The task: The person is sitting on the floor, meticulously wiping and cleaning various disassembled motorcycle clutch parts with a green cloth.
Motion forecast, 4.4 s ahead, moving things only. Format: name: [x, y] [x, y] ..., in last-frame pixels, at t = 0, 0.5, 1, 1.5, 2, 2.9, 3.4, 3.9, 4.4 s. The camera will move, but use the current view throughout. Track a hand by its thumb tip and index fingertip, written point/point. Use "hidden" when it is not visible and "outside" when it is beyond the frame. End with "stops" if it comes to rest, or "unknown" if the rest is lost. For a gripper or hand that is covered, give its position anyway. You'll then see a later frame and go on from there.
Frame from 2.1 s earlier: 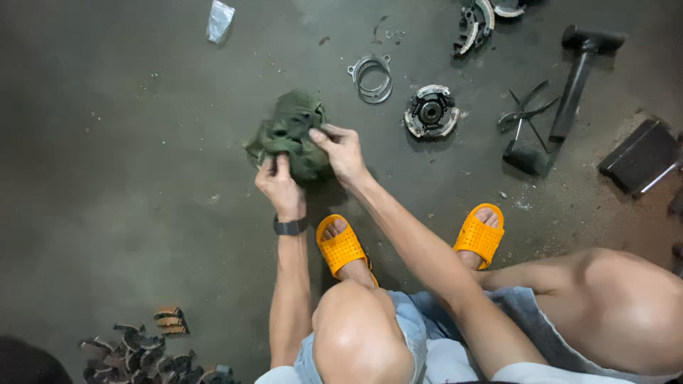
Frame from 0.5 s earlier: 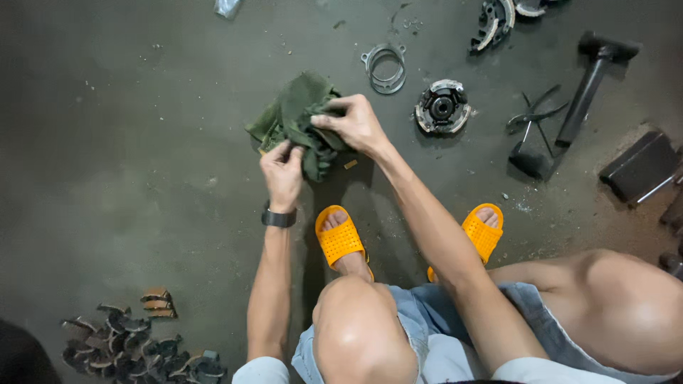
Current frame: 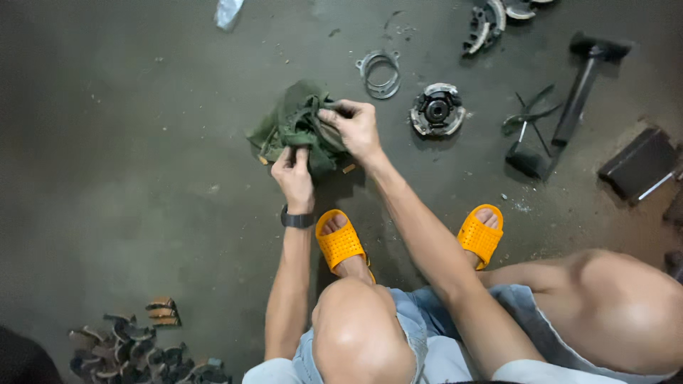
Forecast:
green cloth: [296, 128] [296, 126] [297, 127] [316, 122] [306, 123] [295, 126] [290, 127] [295, 110] [282, 89]
three-eared metal ring plate: [313, 118] [314, 118] [316, 117] [320, 136] [296, 120] [313, 119] [261, 131] [246, 85] [454, 0]
left hand: [304, 145]/[305, 142] [309, 143]/[295, 144] [293, 138]/[297, 139] [302, 148]/[292, 163] [283, 132]/[285, 134] [312, 143]/[310, 139] [263, 141]/[260, 138] [236, 124]/[242, 116] [264, 122]/[246, 108]
right hand: [318, 111]/[322, 110] [334, 104]/[336, 116] [335, 97]/[342, 111] [367, 80]/[364, 77] [343, 107]/[341, 108] [333, 104]/[338, 118] [315, 101]/[329, 99] [273, 71]/[282, 75] outside

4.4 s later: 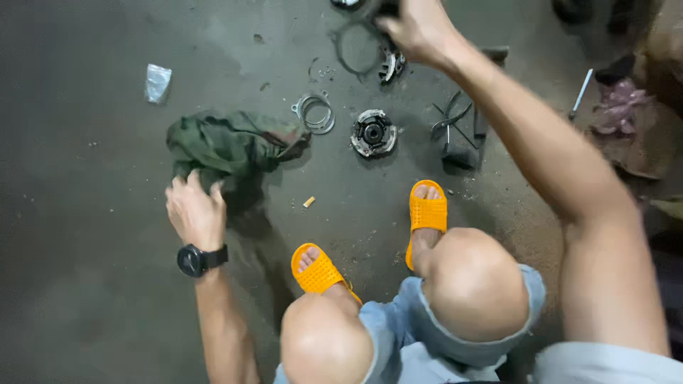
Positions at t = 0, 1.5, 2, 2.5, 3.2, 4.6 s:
green cloth: [226, 146] [220, 161] stops
three-eared metal ring plate: [359, 47] [359, 61] stops
three-eared metal ring plate: [312, 111] hidden [341, 113] [386, 142] [374, 131] [371, 133]
thin metal ring washer: [317, 117] [404, 90] [383, 57] stops
dark metal pliers: [449, 119] [449, 119] [449, 119] [449, 119] [449, 119] [430, 120]
left hand: [216, 183]/[195, 174] [296, 100]/[299, 96] [329, 119]/[323, 113] [376, 173]/[373, 175] [358, 138]/[346, 135] [357, 141]/[343, 138]
right hand: [378, 21]/[380, 4] [417, 76]/[416, 72] [392, 92]/[394, 96] [401, 137]/[406, 142] [386, 125]/[398, 120] [410, 118]/[414, 118]

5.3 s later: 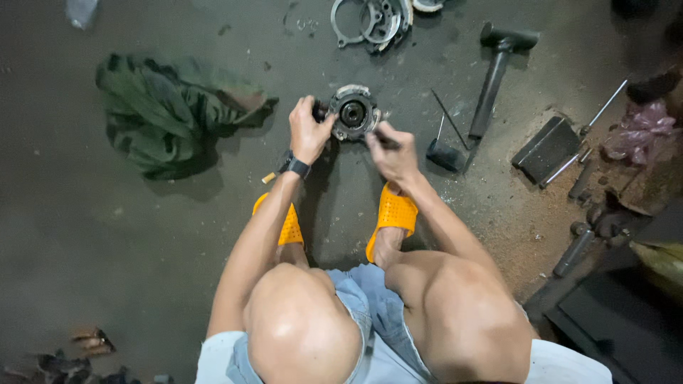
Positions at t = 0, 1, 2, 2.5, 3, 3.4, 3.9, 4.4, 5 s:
three-eared metal ring plate: [352, 18] [352, 18] [348, 18] [363, 47] [354, 115] stops
thin metal ring washer: [380, 20] [355, 113] [354, 115] [354, 115] hidden hidden hidden hidden hidden
dark metal pliers: [384, 138] [439, 92] [439, 92] [439, 92] [439, 92] [439, 92] [454, 90] [497, 76] [397, 98]
left hand: [336, 117]/[320, 110] [326, 109]/[321, 112] [336, 118]/[319, 119] [330, 115]/[321, 118] [335, 118]/[323, 115] [334, 115]/[322, 115] [318, 105]/[312, 103] [299, 28]/[283, 16] [302, 51]/[303, 45]
right hand: [369, 136]/[368, 141] [370, 106]/[378, 109] outside [387, 36]/[384, 32] [371, 124]/[376, 121] [375, 124]/[380, 127] [423, 104]/[431, 104] [479, 93]/[491, 94] [385, 112]/[375, 125]

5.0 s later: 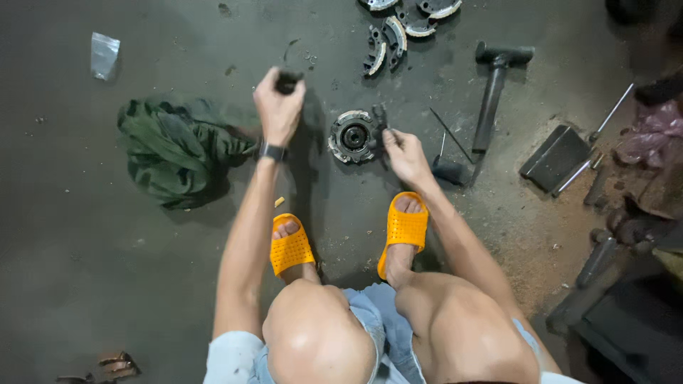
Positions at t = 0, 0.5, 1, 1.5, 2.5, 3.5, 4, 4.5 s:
dark metal pliers: [383, 126] [337, 153] [343, 153] [348, 146] [426, 181] [391, 178] [384, 174] [381, 177]
left hand: [300, 82]/[300, 76] [323, 123]/[322, 123] [330, 126]/[329, 126] [336, 123]/[335, 123] [359, 141]/[344, 142] [363, 143]/[349, 141] [362, 144]/[353, 142] [304, 99]/[301, 94]
right hand: [384, 132]/[376, 144] [344, 144]/[351, 160] [348, 141]/[355, 156] [353, 138]/[360, 153] [398, 174]/[396, 180] [376, 179]/[375, 181] [368, 173]/[372, 181] [369, 175]/[375, 183]

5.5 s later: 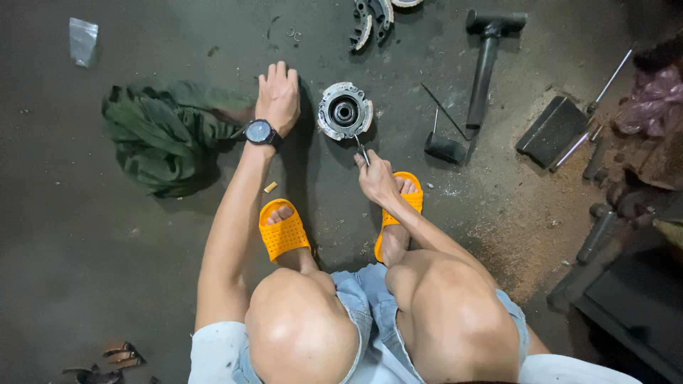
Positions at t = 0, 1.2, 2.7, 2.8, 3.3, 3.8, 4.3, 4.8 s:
dark metal pliers: [363, 153] [364, 151] [362, 149] [362, 149] [362, 148] [365, 147] [355, 155] [355, 108]
left hand: [284, 88]/[290, 87] [291, 92]/[291, 90] [346, 126]/[341, 123] [345, 128]/[342, 125] [349, 134]/[344, 129] [342, 129]/[344, 121] [272, 34]/[295, 13] [293, 57]/[290, 55]
right hand: [359, 157]/[365, 166] [359, 153]/[365, 163] [363, 150]/[363, 161] [360, 152]/[364, 161] [360, 150]/[363, 159] [360, 156]/[364, 160] [350, 167]/[355, 150] [355, 116]/[371, 136]

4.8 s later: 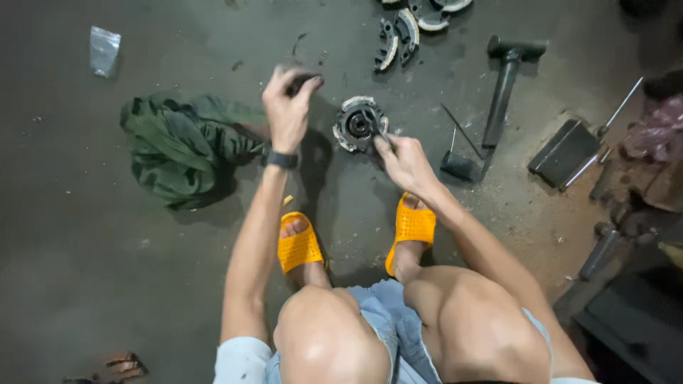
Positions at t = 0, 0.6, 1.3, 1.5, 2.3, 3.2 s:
dark metal pliers: [377, 130] [351, 133] [362, 128] [400, 129] [425, 158] [382, 172]
left hand: [319, 79]/[317, 78] [335, 119]/[334, 119] [330, 114]/[336, 110] [297, 93]/[302, 91] [350, 147]/[340, 105] [364, 134]/[354, 142]
right hand: [377, 138]/[392, 158] [350, 142]/[358, 156] [361, 138]/[364, 155] [400, 132]/[391, 149] [414, 159]/[413, 161] [381, 179]/[379, 187]

